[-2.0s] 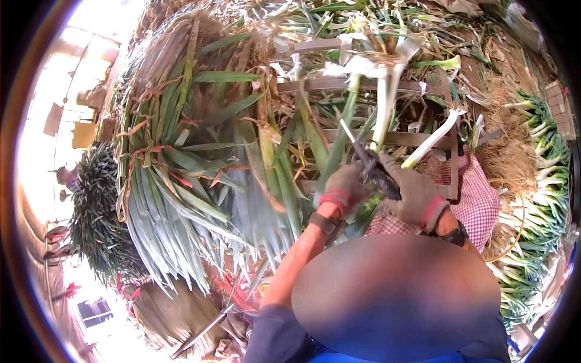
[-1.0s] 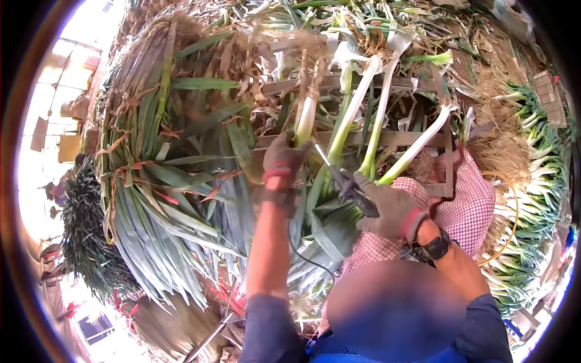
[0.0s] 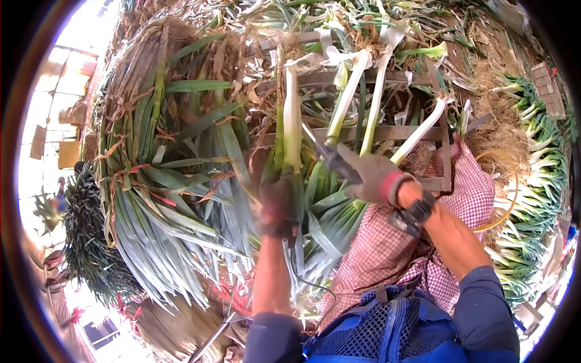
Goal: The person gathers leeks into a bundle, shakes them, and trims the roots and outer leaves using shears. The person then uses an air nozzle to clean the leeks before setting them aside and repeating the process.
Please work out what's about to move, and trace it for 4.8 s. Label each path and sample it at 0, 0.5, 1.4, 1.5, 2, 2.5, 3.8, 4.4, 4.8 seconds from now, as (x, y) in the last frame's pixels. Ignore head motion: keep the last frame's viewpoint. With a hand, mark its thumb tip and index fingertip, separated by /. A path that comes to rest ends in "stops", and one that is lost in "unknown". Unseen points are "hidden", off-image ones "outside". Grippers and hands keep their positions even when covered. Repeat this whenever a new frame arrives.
black air nozzle gun: (333, 160) (344, 203) (315, 119) (318, 129) (362, 205) (339, 174) (383, 34) (350, 172) (329, 190)
thick leek with roots: (292, 154) (285, 160) (298, 156) (299, 158) (307, 180) (306, 181) (308, 143) (375, 168) (366, 158)
left hand: (288, 165)/(284, 165) (246, 121)/(240, 126) (309, 176)/(294, 172) (309, 174)/(295, 172) (316, 191)/(304, 187) (313, 195)/(294, 183) (305, 143)/(294, 111) (329, 189)/(329, 178) (286, 158)/(277, 153)
right hand: (349, 191)/(342, 148) (359, 235)/(351, 187) (325, 147)/(325, 108) (330, 155)/(328, 114) (377, 240)/(373, 186) (349, 207)/(346, 159) (389, 68)/(393, 25) (359, 214)/(363, 160) (346, 221)/(341, 170)

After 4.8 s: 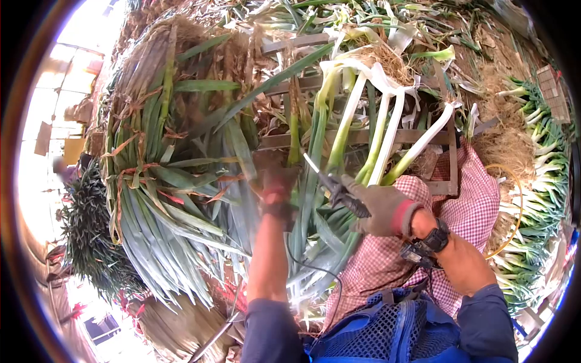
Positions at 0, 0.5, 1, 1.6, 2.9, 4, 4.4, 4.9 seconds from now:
black air nozzle gun: (339, 192) (319, 157) (308, 108) (354, 198) (364, 180) (355, 176) (338, 192) (340, 198)
cluster of leeks: hidden hidden hidden hidden (309, 135) (277, 161) (271, 143) (291, 171)
left hand: (294, 159)/(285, 154) (297, 174)/(288, 169) (297, 172)/(290, 170) (300, 187)/(291, 170) (277, 85)/(283, 85) (304, 212)/(287, 195) (286, 151)/(272, 153) (289, 188)/(292, 190)
right hand: (355, 223)/(350, 172) (334, 182)/(328, 143) (327, 126)/(318, 98) (373, 232)/(361, 181) (375, 207)/(372, 157) (371, 215)/(367, 161) (356, 224)/(348, 172) (358, 232)/(348, 180)

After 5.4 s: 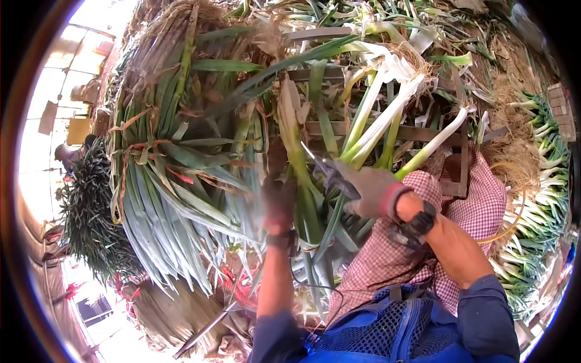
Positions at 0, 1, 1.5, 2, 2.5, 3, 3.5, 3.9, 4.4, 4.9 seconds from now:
black air nozzle gun: (334, 177) (333, 137) (361, 210) (346, 198) (336, 203) (335, 120) (354, 226) (350, 221) (352, 217) (341, 215)
cluster of leeks: (296, 154) (303, 154) (303, 159) (302, 163) (296, 158) (300, 160) (290, 164) (287, 164) (278, 157) (281, 162)
left hand: (293, 175)/(281, 173) (314, 178)/(303, 172) (319, 184)/(301, 179) (318, 183)/(305, 177) (299, 174)/(294, 175) (309, 182)/(300, 182) (287, 182)/(288, 179) (278, 182)/(280, 181) (289, 169)/(279, 166) (288, 182)/(283, 176)
right hand: (350, 202)/(342, 157) (346, 162)/(340, 123) (375, 241)/(369, 190) (363, 232)/(356, 186) (353, 230)/(346, 184) (344, 147)/(347, 111) (370, 252)/(361, 202) (365, 246)/(358, 200) (368, 250)/(361, 201) (358, 241)/(344, 196)

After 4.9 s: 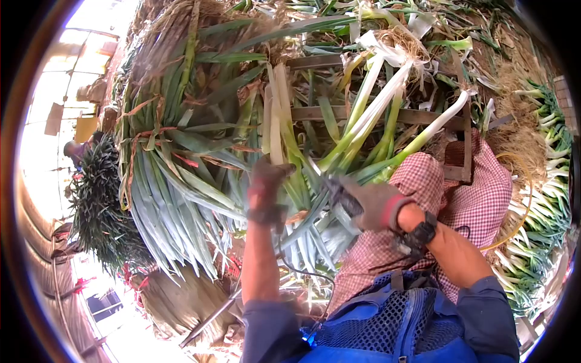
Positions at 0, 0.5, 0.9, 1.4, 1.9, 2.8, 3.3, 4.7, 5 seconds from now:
black air nozzle gun: (340, 194) (338, 212) (340, 153) (367, 189) (356, 201) (354, 202) (320, 149) (353, 164) (323, 137)
cluster of leeks: (283, 145) (281, 151) (284, 155) (304, 140) (297, 143) (295, 149) (290, 145) (299, 150) (296, 152)
left hand: (291, 165)/(286, 159) (301, 175)/(292, 164) (291, 179)/(287, 169) (302, 157)/(301, 149) (306, 169)/(293, 154) (292, 175)/(292, 165) (280, 169)/(285, 156) (304, 186)/(300, 181) (323, 197)/(316, 189)
right hand: (358, 220)/(344, 176) (357, 234)/(343, 188) (352, 185)/(348, 137) (378, 227)/(374, 173) (373, 232)/(362, 183) (374, 232)/(361, 183) (341, 175)/(329, 136) (368, 197)/(357, 141) (337, 168)/(331, 121)

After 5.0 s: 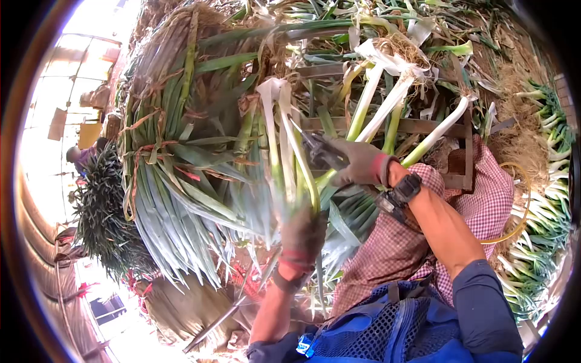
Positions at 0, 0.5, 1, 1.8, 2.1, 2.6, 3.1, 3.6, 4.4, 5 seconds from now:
black air nozzle gun: (322, 151) (318, 148) (340, 168) (358, 201) (399, 189) (380, 175) (359, 189) (364, 179) (336, 196) (309, 132)
cluster of leeks: (292, 172) (291, 168) (284, 140) (280, 136) (314, 54) (371, 132) (301, 144) stops
leek with dry brown skin: hidden hidden hidden hidden hidden hidden (246, 125) (241, 102) (293, 144) (294, 144)
left hand: (322, 211)/(316, 203) (320, 207)/(313, 199) (298, 145)/(284, 139) (274, 123)/(271, 120) (322, 63)/(310, 62) (367, 145)/(355, 128) (324, 143)/(314, 143) (250, 82)/(240, 80) (298, 171)/(295, 163) (300, 171)/(297, 164)
right hand: (336, 182)/(330, 135) (332, 176)/(331, 133) (352, 200)/(348, 152) (376, 231)/(368, 179) (402, 234)/(405, 168) (395, 219)/(395, 160) (371, 221)/(369, 169) (372, 215)/(372, 158) (349, 217)/(341, 168) (324, 156)/(316, 117)

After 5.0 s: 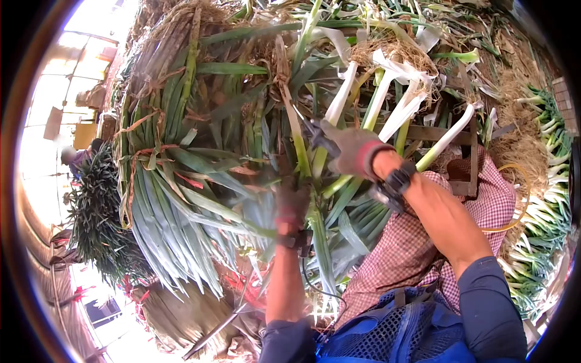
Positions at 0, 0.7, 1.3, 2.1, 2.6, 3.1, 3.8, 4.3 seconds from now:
black air nozzle gun: (320, 138) (357, 224) (325, 144) (317, 133) (354, 157) (350, 207) (342, 193) (336, 200)
leek with dry brown skin: (300, 150) (303, 164) (302, 165) (300, 157) (377, 164) (374, 152) stops
leeks with brown outer skin: hidden hidden hidden hidden hidden (288, 130) (286, 157) (281, 151)
left hand: (307, 178)/(304, 170) (302, 178)/(300, 173) (296, 174)/(295, 171) (292, 172)/(295, 175) (358, 188)/(351, 182) (270, 159)/(252, 153) (306, 188)/(291, 192) (302, 159)/(283, 155)
right hand: (337, 164)/(328, 122) (374, 247)/(359, 204) (341, 173)/(330, 131) (336, 155)/(324, 120) (371, 191)/(363, 140) (365, 230)/(355, 186) (357, 220)/(349, 170) (351, 226)/(343, 177)

